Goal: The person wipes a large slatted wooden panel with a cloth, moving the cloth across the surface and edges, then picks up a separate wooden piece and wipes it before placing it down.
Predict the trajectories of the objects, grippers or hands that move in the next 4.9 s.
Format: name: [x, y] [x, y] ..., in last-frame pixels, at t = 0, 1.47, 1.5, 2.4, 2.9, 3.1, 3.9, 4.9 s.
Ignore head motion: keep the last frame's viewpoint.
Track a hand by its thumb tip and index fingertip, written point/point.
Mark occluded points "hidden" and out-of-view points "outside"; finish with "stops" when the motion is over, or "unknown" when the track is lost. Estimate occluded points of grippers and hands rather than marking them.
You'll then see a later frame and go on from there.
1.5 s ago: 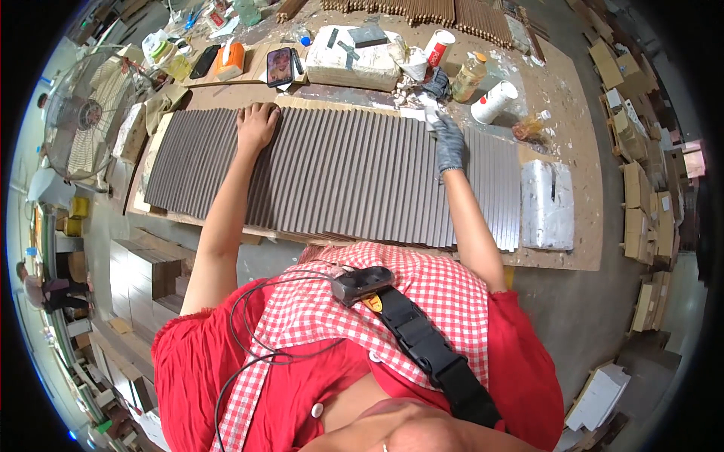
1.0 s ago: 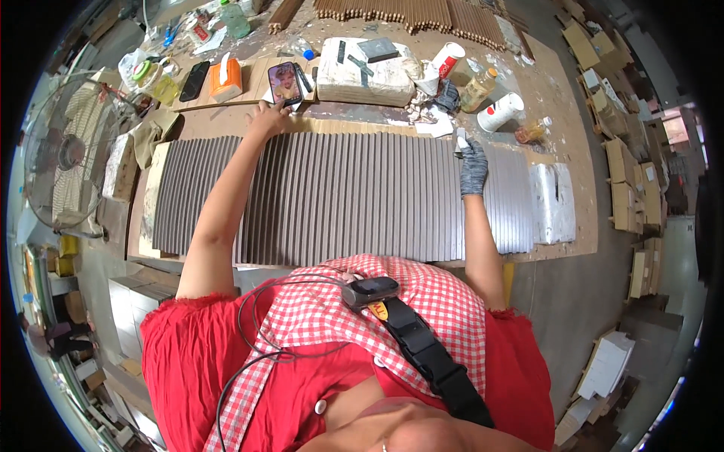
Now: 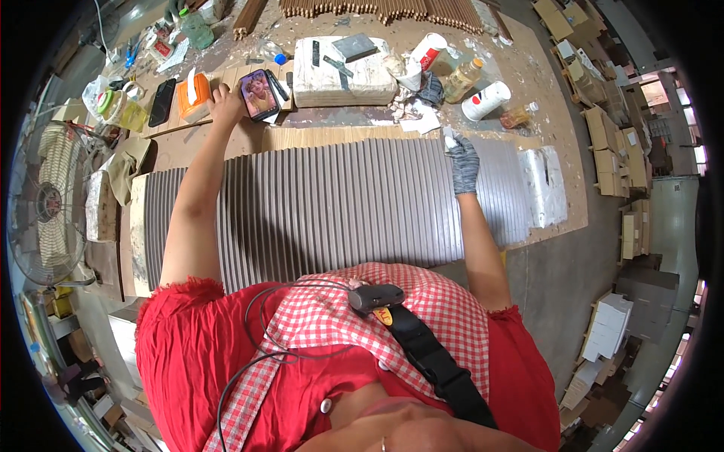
small folded white cloth pad: [449, 138] [458, 143] [458, 143] [464, 145] stops
left hand: [236, 98]/[238, 83] [245, 104]/[247, 86] [245, 104]/[246, 86] [247, 109]/[250, 90] [251, 110]/[252, 96] [251, 113]/[255, 97] [285, 129]/[261, 140] [320, 149]/[307, 150]
right hand: [449, 140]/[449, 132] [457, 145]/[457, 137] [456, 145]/[457, 137] [462, 147]/[462, 140] stops

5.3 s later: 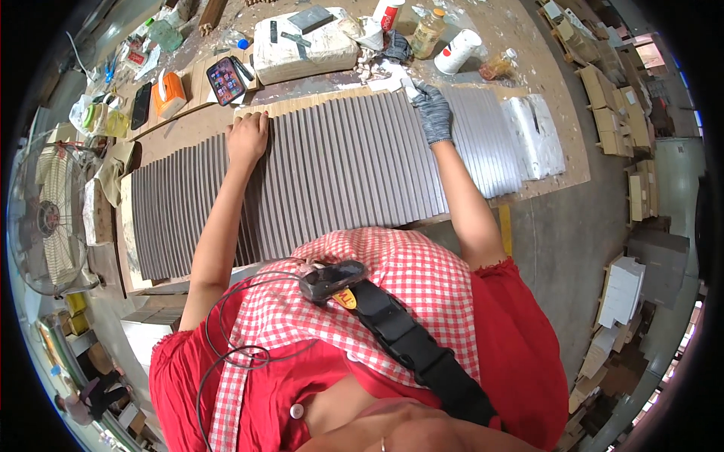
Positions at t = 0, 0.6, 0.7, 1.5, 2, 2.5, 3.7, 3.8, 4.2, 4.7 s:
small folded white cloth pad: [411, 90] [370, 122] [374, 147] [376, 163] [385, 202] [376, 208] [427, 179] [428, 173] [422, 106] [400, 59]
left hand: [265, 115]/[258, 119] [233, 111]/[228, 111] [232, 110]/[226, 110] [224, 106]/[219, 106] [225, 105]/[219, 105] [222, 104]/[217, 103] [217, 105]/[213, 104] [218, 105]/[215, 104] [227, 104]/[221, 105] [236, 101]/[230, 103]
right hand: [409, 90]/[410, 82] [375, 130]/[372, 116] [380, 156]/[375, 142] [378, 176]/[373, 160] [387, 216]/[383, 198] [378, 222]/[375, 204] [432, 190]/[427, 174] [433, 185]/[427, 168] [420, 115]/[418, 104] [397, 65]/[399, 53]

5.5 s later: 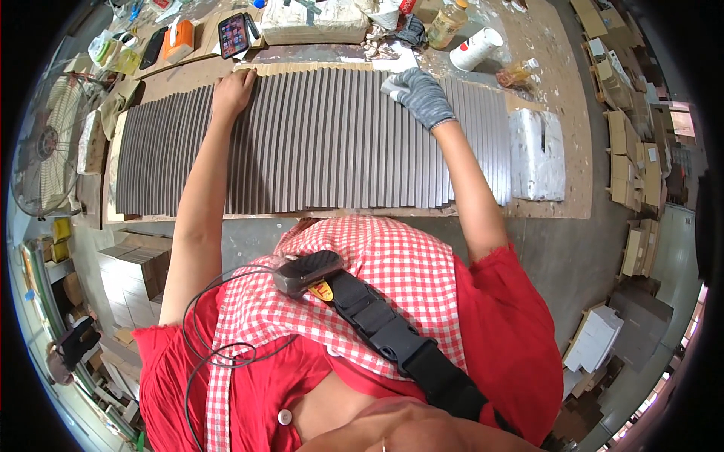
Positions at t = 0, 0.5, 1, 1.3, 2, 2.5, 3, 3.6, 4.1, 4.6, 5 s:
small folded white cloth pad: [391, 86] [341, 114] [306, 156] [276, 190] [287, 99] [311, 48] [294, 66] [277, 191] [267, 202] [272, 95] [287, 48]
left hand: [254, 71]/[247, 74] [251, 66]/[249, 60] [152, 152]/[138, 150] [160, 161]/[144, 159] [163, 159]/[146, 158] [165, 159]/[148, 158] [166, 159]/[149, 157] [169, 155]/[151, 153] [163, 156]/[146, 154] unknown
right hand: [390, 94]/[396, 81] [349, 118]/[343, 110] [310, 166]/[302, 141] [287, 199]/[273, 180] [287, 111]/[284, 96] [308, 55]/[306, 43] [300, 69]/[297, 56] [287, 205]/[273, 188] [277, 211]/[260, 201] [270, 105]/[272, 93] [280, 57]/[285, 46]

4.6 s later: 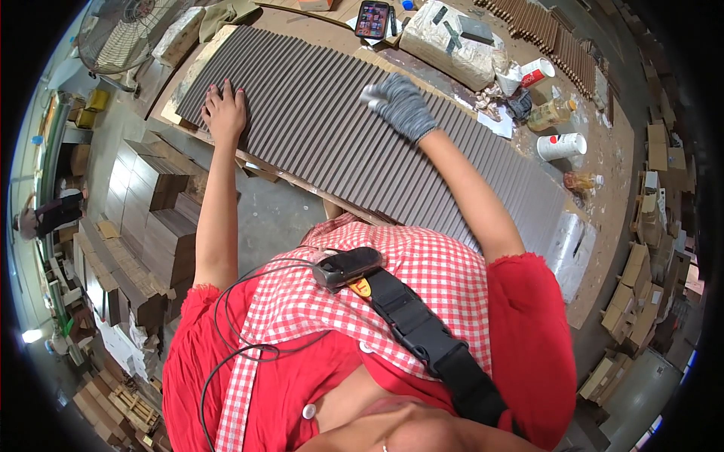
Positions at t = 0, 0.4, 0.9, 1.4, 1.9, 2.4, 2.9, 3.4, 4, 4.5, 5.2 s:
small folded white cloth pad: [371, 96] [401, 63] [381, 91] [347, 145] [392, 76] [383, 88] [363, 122] [331, 191] [343, 170] [344, 179] [359, 148]
right hand: [366, 104]/[372, 94] [392, 67]/[400, 60] [380, 97]/[384, 85] [345, 148]/[349, 142] [384, 75]/[393, 71] [375, 94]/[385, 87] [366, 133]/[361, 119] [340, 197]/[328, 188] [349, 177]/[342, 170] [355, 182]/[345, 172] [359, 164]/[351, 150]

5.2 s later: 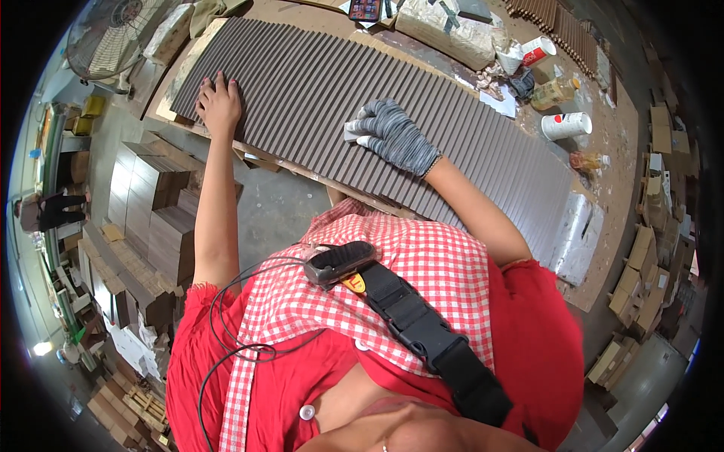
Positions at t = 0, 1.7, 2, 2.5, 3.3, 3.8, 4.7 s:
small folded white cloth pad: [353, 131] [350, 167] [365, 131] [429, 72] [388, 177] [442, 79] [465, 245]
left hand: [232, 83]/[217, 73] [227, 82]/[212, 74] [224, 82]/[210, 73] [223, 80]/[210, 71] [217, 78]/[206, 68] [365, 115]/[371, 87] [387, 129]/[397, 103]
right hand: [354, 148]/[345, 134] [356, 168]/[359, 158] [364, 143]/[362, 132] [419, 74]/[430, 69] [391, 188]/[391, 170] [435, 82]/[443, 79] [458, 247]/[466, 234]

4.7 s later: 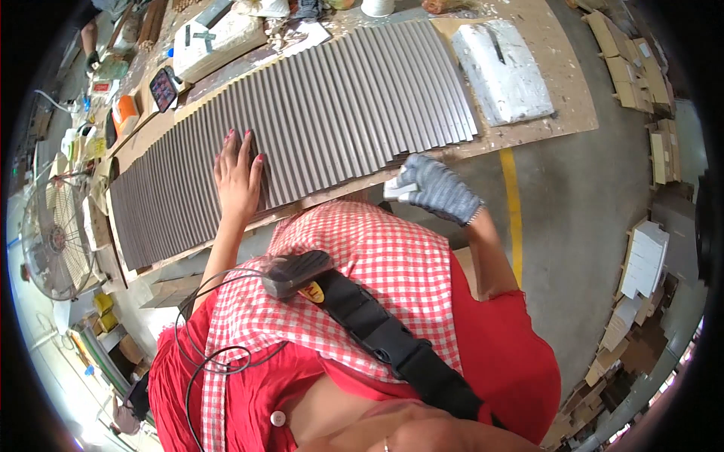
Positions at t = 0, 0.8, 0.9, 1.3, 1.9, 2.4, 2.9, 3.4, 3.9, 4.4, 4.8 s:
small folded white cloth pad: [396, 189] [333, 40] [320, 34] [330, 41] [307, 54] stops
bunch of gray-brown wooden slats: [436, 79] [436, 79] [436, 79] [436, 79] [436, 79] [436, 79] [436, 79] [436, 79] [436, 79] [524, 105] [553, 100]
left hand: [258, 160]/[247, 135] [262, 177]/[243, 160] [267, 172]/[248, 155] [274, 175]/[254, 158] [271, 184]/[245, 166] [258, 191]/[245, 170] [245, 188]/[228, 171] [238, 194]/[217, 179] [302, 108]/[295, 85] [463, 48]/[452, 27] [490, 37]/[478, 21]
right hand: [395, 193]/[396, 175] [337, 36]/[336, 28] [317, 35]/[320, 29] [333, 39]/[331, 36] [327, 59]/[335, 53] [386, 75]/[393, 56] [498, 104]/[509, 95] [489, 102]/[500, 90] [502, 139]/[527, 118] [482, 156]/[506, 127] [512, 144]/[536, 133]

